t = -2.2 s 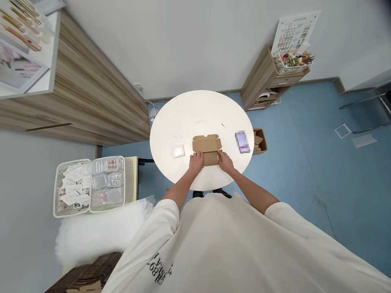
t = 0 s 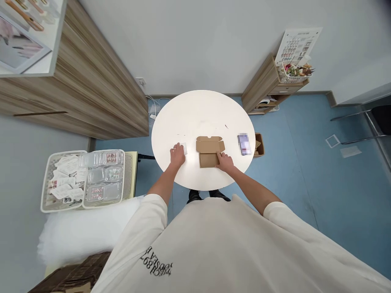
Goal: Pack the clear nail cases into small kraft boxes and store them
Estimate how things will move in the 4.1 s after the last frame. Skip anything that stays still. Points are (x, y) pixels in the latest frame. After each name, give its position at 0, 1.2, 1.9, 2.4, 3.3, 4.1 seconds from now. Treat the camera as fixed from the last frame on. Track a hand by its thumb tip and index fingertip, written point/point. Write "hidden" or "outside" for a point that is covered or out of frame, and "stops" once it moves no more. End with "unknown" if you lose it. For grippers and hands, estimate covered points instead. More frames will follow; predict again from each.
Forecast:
small kraft cardboard box: (210, 153) (211, 150) (211, 151) (211, 152) (214, 153) (214, 161)
white bubble-wrapped nail case: (182, 149) (211, 158) (211, 160) (211, 160) (214, 159) hidden
left hand: (183, 156)/(184, 147) (213, 161)/(207, 156) (203, 155)/(199, 151) (199, 148)/(199, 151) (204, 153)/(203, 147) (205, 157)/(203, 157)
right hand: (216, 166)/(217, 152) (215, 166)/(218, 153) (216, 166)/(218, 153) (216, 166)/(217, 152) (227, 146)/(223, 144) (224, 157)/(222, 154)

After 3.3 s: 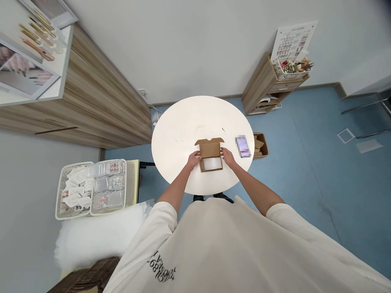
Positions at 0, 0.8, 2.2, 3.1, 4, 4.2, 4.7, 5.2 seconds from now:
left hand: (201, 158)/(201, 152) (201, 162)/(201, 162) (198, 162)/(195, 155) (195, 156)/(197, 153) (199, 163)/(197, 152) (198, 168)/(196, 153) (196, 166)/(197, 157) (198, 175)/(199, 165)
right hand: (223, 150)/(220, 148) (221, 160)/(219, 158) (214, 161)/(216, 153) (217, 156)/(214, 151) (216, 158)/(215, 149) (212, 163)/(215, 150) (213, 161)/(213, 156) (215, 171)/(213, 164)

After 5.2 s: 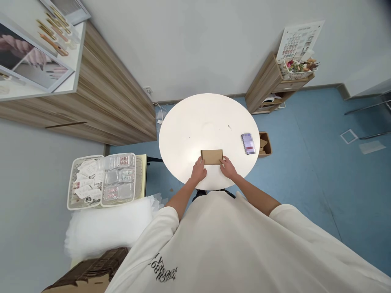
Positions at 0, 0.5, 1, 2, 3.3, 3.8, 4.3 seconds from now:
small kraft cardboard box: (212, 157) (212, 159) (222, 154) (292, 142) (275, 167) stops
left hand: (205, 170)/(206, 160) (207, 169)/(207, 160) (217, 162)/(217, 155) (285, 151)/(285, 143) (266, 151)/(268, 143) (232, 157)/(230, 148) (188, 179)/(186, 170)
right hand: (222, 166)/(219, 160) (219, 168)/(217, 164) (229, 164)/(229, 159) unknown

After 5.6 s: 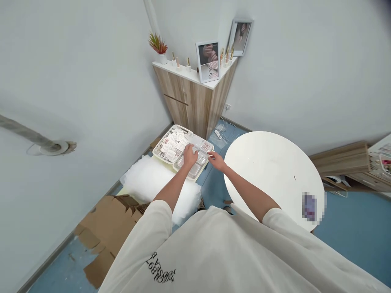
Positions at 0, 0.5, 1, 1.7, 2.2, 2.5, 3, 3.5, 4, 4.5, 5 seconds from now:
clear hinged plastic nail case: (195, 142) (196, 142) (204, 141) (258, 175) (266, 194) (266, 194) (268, 196) (268, 195) (266, 195) (265, 196) (268, 190)
left hand: (196, 152)/(195, 146) (193, 146)/(193, 138) (201, 147)/(201, 139) (258, 183)/(258, 174) (265, 203)/(264, 193) (264, 202)/(264, 193) (268, 194)/(266, 191) (268, 191)/(265, 189) (264, 196)/(263, 190) (262, 202)/(261, 196) (265, 199)/(263, 193)
right hand: (209, 158)/(207, 153) (198, 148)/(197, 144) (206, 148)/(205, 143) (262, 185)/(260, 178) (271, 205)/(268, 197) (272, 204)/(270, 197) (277, 200)/(272, 197) (277, 196)/(271, 195) (277, 197)/(272, 195) (274, 207)/(270, 201) (278, 204)/(275, 198)

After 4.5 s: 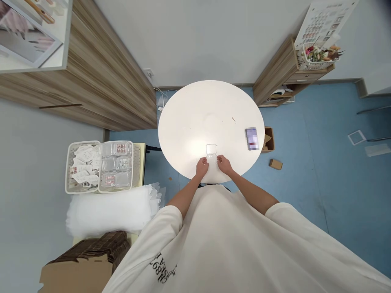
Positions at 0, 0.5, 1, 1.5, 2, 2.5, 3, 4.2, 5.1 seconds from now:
card of dark press-on nails: hidden hidden hidden hidden hidden hidden (66, 178) (212, 156) (213, 154)
left hand: (208, 164)/(207, 158) (208, 161)/(206, 156) (180, 165)/(179, 161) (135, 175)/(135, 169) (87, 184)/(83, 181) (94, 179)/(84, 178) (76, 175)/(65, 171) (205, 160)/(205, 154) (208, 156)/(206, 151)
right hand: (219, 161)/(217, 157) (221, 157)/(219, 153) (196, 156)/(192, 154) (151, 166)/(146, 165) (106, 180)/(101, 181) (104, 179)/(100, 180) (106, 174)/(104, 173) (216, 157)/(217, 155) (221, 153)/(219, 150)

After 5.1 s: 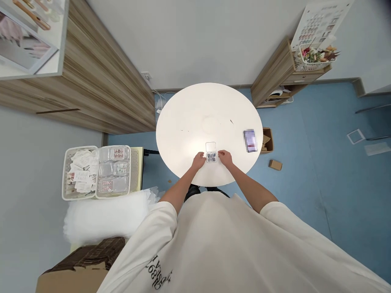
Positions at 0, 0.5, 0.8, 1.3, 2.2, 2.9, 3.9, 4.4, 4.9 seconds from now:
clear hinged plastic nail case: (211, 153) (211, 153) (211, 152) (210, 154) (209, 154) (205, 152) (185, 149) stops
card of dark press-on nails: (211, 157) (211, 158) (211, 156) (210, 155) (209, 154) (205, 152) (185, 149) stops
left hand: (206, 159)/(204, 153) (207, 153)/(205, 146) (206, 151)/(206, 145) (205, 160)/(207, 154) (205, 172)/(207, 158) (203, 170)/(202, 156) (179, 171)/(177, 157) (180, 197)/(176, 186) (157, 218)/(152, 208)
right hand: (220, 155)/(218, 153) (216, 151)/(216, 146) (218, 145)/(215, 145) (217, 155)/(215, 151) (217, 170)/(214, 157) (211, 169)/(208, 155) (190, 169)/(189, 156) (195, 183)/(193, 174) (170, 199)/(169, 191)

